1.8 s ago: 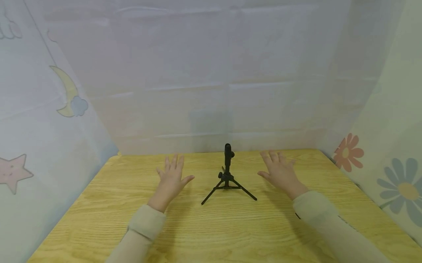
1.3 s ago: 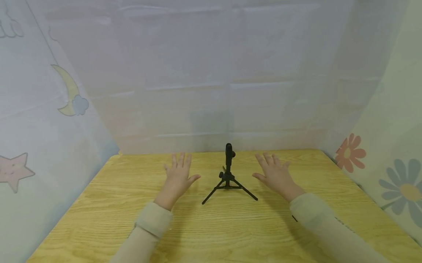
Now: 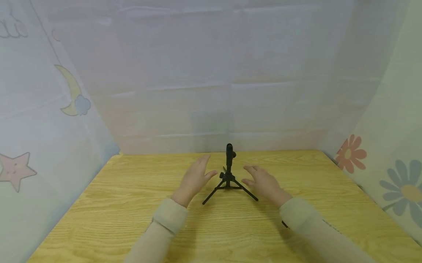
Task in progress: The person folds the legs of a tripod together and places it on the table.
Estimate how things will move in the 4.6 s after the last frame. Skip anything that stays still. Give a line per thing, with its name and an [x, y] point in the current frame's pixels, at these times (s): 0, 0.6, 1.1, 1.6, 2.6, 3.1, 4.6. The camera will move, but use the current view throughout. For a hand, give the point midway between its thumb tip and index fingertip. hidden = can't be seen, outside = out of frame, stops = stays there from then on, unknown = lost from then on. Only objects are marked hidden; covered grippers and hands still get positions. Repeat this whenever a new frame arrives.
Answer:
left hand: [218, 163] [228, 160] [233, 157] [236, 154] stops
right hand: [248, 175] [243, 181] [241, 184] [241, 186] [240, 187] [239, 185] [237, 181]

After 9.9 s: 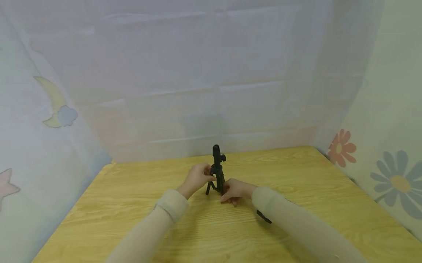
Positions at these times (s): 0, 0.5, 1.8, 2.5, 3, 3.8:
right hand: [225, 200] [225, 199] [223, 198] [232, 183] [231, 184] [237, 192]

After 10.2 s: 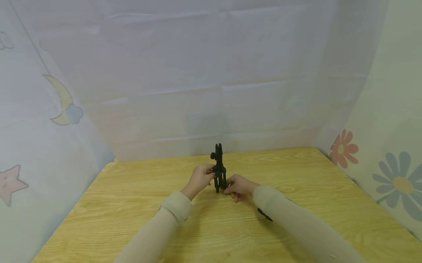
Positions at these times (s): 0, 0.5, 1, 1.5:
right hand: [229, 194] [228, 194] [228, 194] [226, 185]

